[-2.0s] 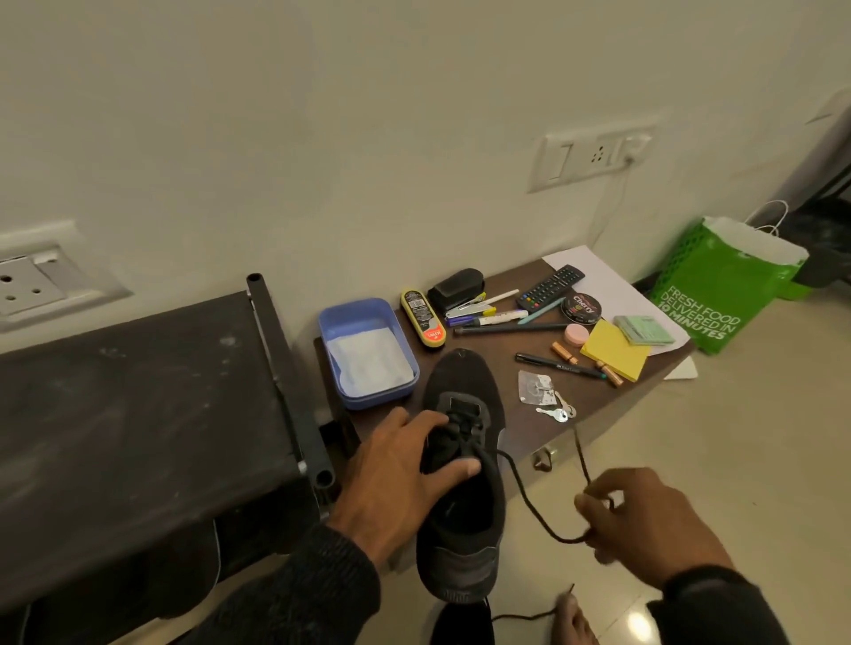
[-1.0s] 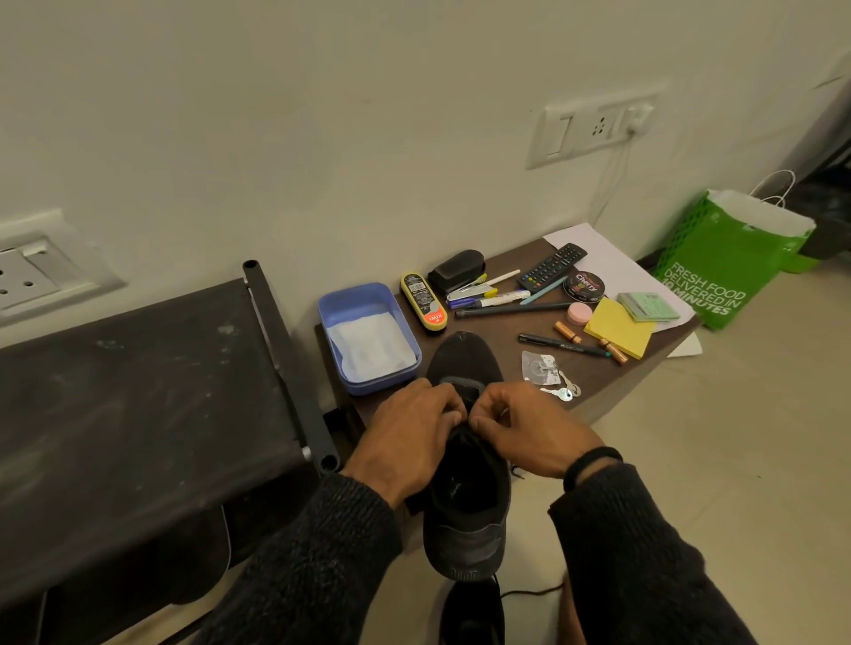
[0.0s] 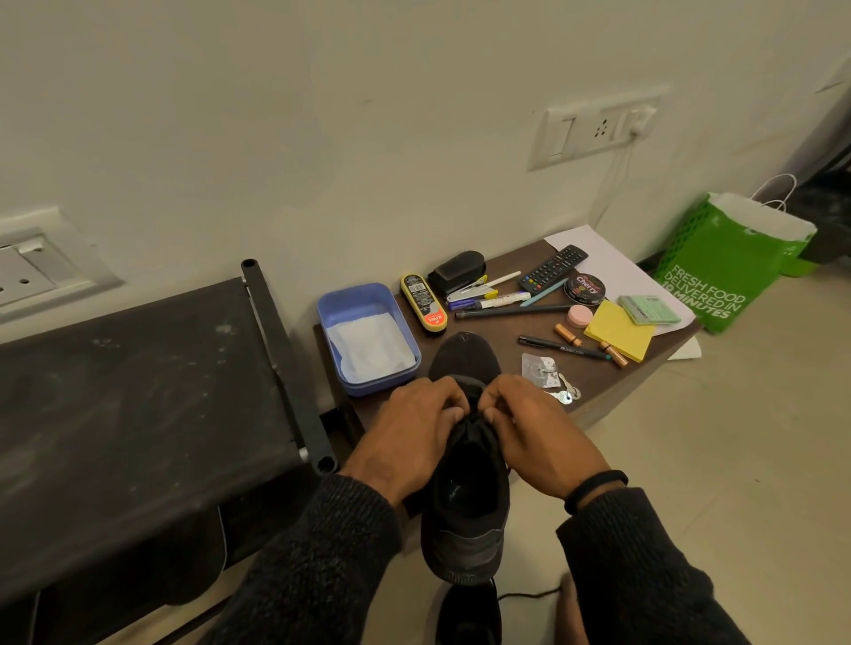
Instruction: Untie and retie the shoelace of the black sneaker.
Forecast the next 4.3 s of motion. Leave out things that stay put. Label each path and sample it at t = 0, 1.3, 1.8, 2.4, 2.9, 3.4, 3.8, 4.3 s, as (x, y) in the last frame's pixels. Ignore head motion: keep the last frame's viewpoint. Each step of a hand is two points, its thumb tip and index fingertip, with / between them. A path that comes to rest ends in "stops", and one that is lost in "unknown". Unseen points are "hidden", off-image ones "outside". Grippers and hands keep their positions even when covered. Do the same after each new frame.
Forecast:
black sneaker: (465, 457) (466, 458) (464, 453) (477, 456) (479, 454) (481, 435) (488, 458) (497, 572)
left hand: (462, 405)/(469, 409) (477, 448)/(444, 451) (461, 417)/(458, 431) (455, 395)/(460, 400) (447, 348)/(445, 329) (391, 356)/(390, 340) (402, 301)/(404, 279) outside
right hand: (490, 411)/(484, 413) (467, 443)/(489, 400) (468, 430)/(480, 412) (498, 422)/(507, 400) (519, 390)/(526, 375) (542, 408)/(553, 397) (567, 352)/(565, 338) outside

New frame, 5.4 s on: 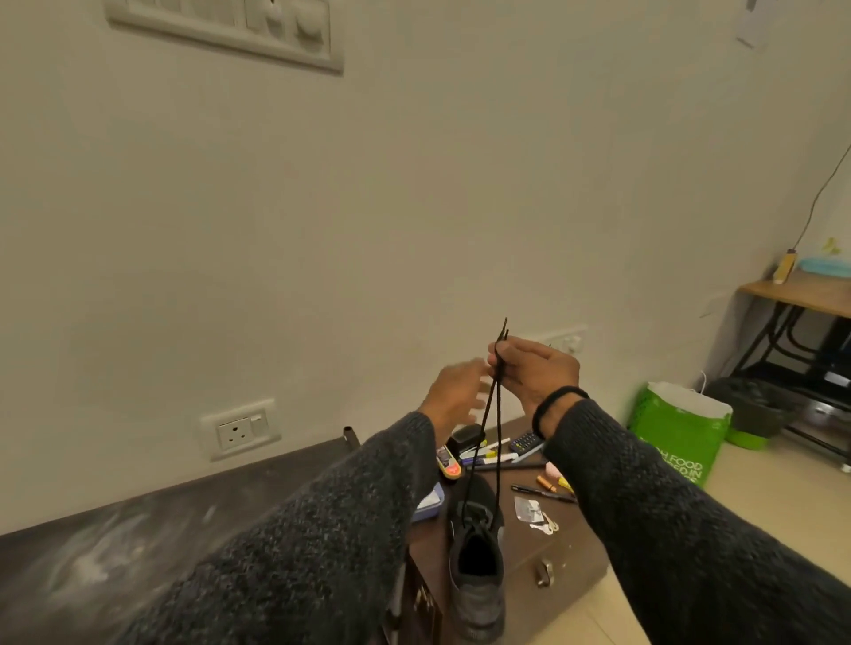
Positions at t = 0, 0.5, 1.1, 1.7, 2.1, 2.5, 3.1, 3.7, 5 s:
black sneaker: (476, 555) (476, 550) (481, 551) (470, 547) (470, 545) (472, 537) (472, 513) stops
left hand: (486, 360)/(499, 376) (487, 426)/(487, 432) (464, 535)/(473, 532) (463, 554)/(484, 550) (460, 545)/(466, 560) (473, 560)/(477, 502) (480, 546)/(472, 552) (479, 548)/(470, 521) (473, 539)/(460, 505)
right hand: (501, 351)/(503, 342) (491, 455)/(484, 452) (477, 494)/(488, 507) (481, 570)/(475, 571) (474, 552)/(478, 546) (485, 549)/(487, 535) (485, 561)/(488, 559) (479, 546)/(493, 513) (481, 541)/(493, 528)

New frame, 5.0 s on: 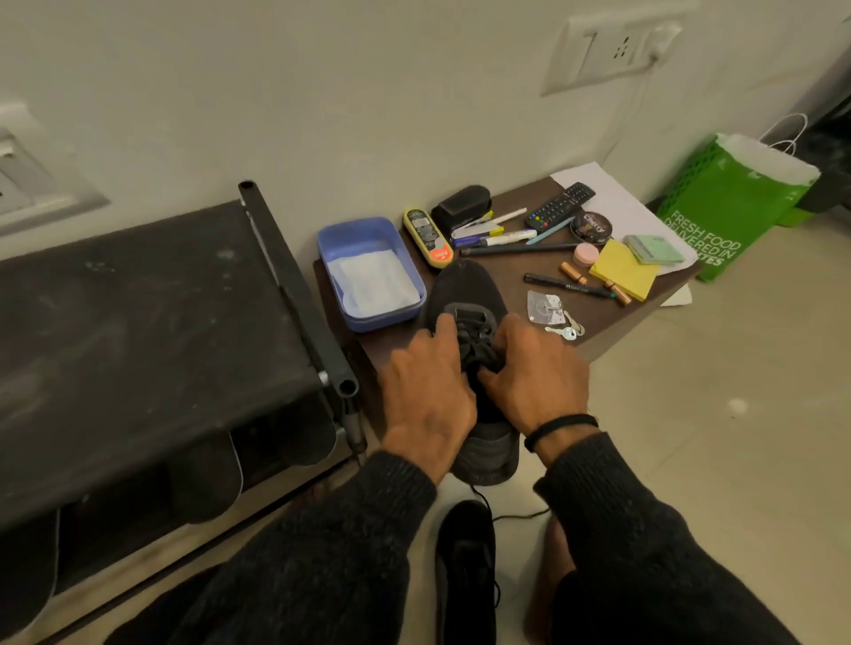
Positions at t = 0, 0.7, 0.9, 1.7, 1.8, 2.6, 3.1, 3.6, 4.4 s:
black sneaker: (475, 372) (508, 394) (547, 449) (523, 587) (520, 589) (521, 554) stops
black sneaker: (467, 581) (467, 581) (467, 581) (468, 588) (467, 587) outside (523, 541) (465, 402) (468, 406)
left hand: (468, 364)/(449, 315) (545, 454)/(494, 414) (592, 528)/(549, 530) outside outside outside (581, 635)/(574, 494) (476, 389)/(461, 378) (465, 351)/(480, 345)
right hand: (479, 364)/(500, 347) (564, 562)/(570, 531) outside outside outside outside outside/(619, 512) (495, 429)/(496, 373) (498, 356)/(482, 355)

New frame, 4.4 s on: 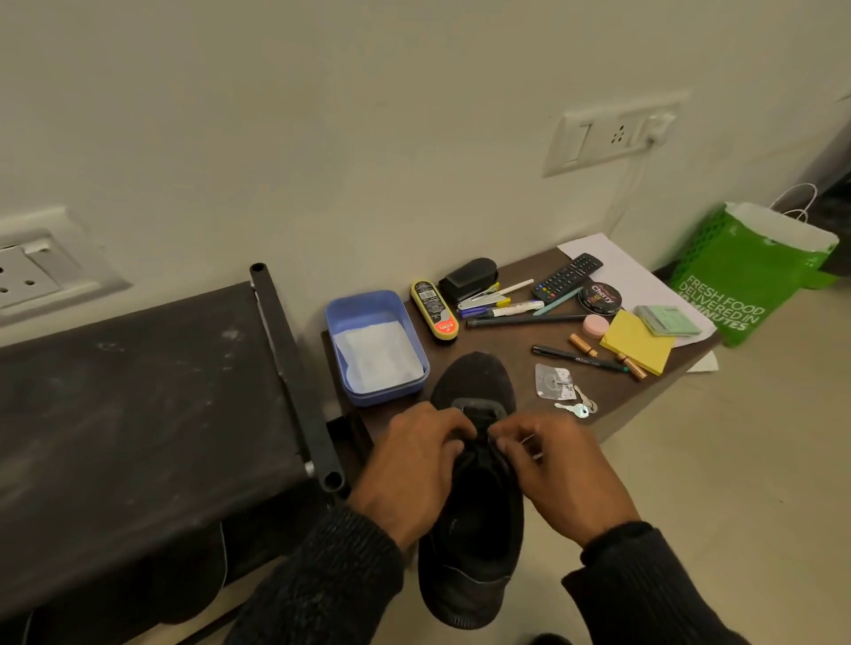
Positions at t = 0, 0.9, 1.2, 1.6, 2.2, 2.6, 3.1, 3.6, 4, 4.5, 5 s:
black sneaker: (472, 488) (473, 487) (471, 488) (472, 487) (473, 487) (473, 487) (472, 482) (474, 482) (477, 479) (478, 473) (484, 510)
left hand: (464, 434)/(480, 427) (469, 430)/(474, 443) (469, 423)/(477, 419) (462, 413)/(469, 422) (458, 404)/(468, 409) (490, 464)/(464, 467) (480, 467)/(453, 453) (485, 463)/(472, 422) (450, 415)/(452, 427) (443, 406)/(452, 418) (416, 298)/(447, 306)
right hand: (500, 439)/(483, 437) (512, 434)/(505, 442) (499, 432)/(491, 432) (506, 425)/(503, 432) (506, 409)/(501, 416) (471, 482)/(472, 427) (486, 459)/(481, 450) (484, 464)/(500, 443) (527, 438)/(525, 422) (558, 429)/(576, 418) (618, 327)/(644, 324)

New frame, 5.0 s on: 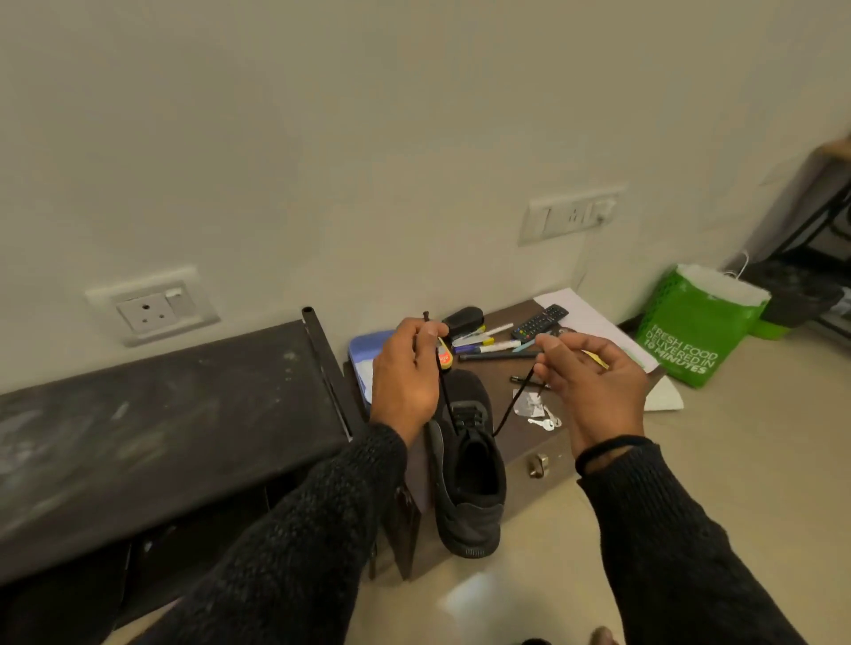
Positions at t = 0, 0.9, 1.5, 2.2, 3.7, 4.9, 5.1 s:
black sneaker: (468, 463) (468, 503) (462, 510) (460, 485) (459, 475) (460, 465) (460, 464)
left hand: (425, 324)/(444, 331) (556, 103)/(553, 119) (511, 339)/(499, 314) (487, 339)/(486, 334) (476, 444)/(490, 443) (479, 477)/(493, 464) (467, 455)/(483, 473)
right hand: (545, 341)/(561, 340) (561, 194)/(556, 189) (518, 213)/(520, 208) (496, 373)/(483, 367) (498, 472)/(481, 457) (484, 462)/(477, 466) (485, 455)/(484, 457)

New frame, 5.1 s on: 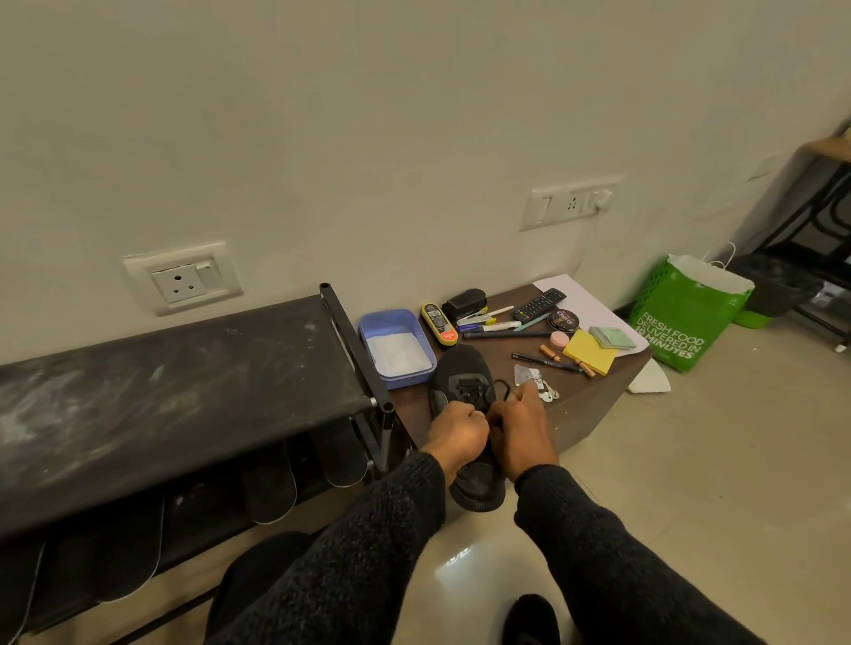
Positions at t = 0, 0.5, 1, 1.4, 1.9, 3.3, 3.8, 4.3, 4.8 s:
black sneaker: (469, 427) (472, 427) (472, 424) (472, 423) (473, 421) (465, 421) (467, 421) (472, 421) (506, 465)
left hand: (477, 417)/(491, 433) (483, 411)/(484, 404) (482, 416)/(474, 416) (478, 420)/(460, 393) (479, 420)/(464, 402) (472, 419)/(461, 387) (460, 409)/(456, 377) (464, 414)/(458, 379) (488, 496)/(509, 450)
right hand: (492, 420)/(490, 422) (484, 419)/(494, 386) (494, 434)/(486, 425) (482, 419)/(491, 382) (477, 414)/(495, 386) (474, 410)/(490, 393) (472, 421)/(491, 400) (465, 486)/(464, 458) (508, 504)/(505, 485)

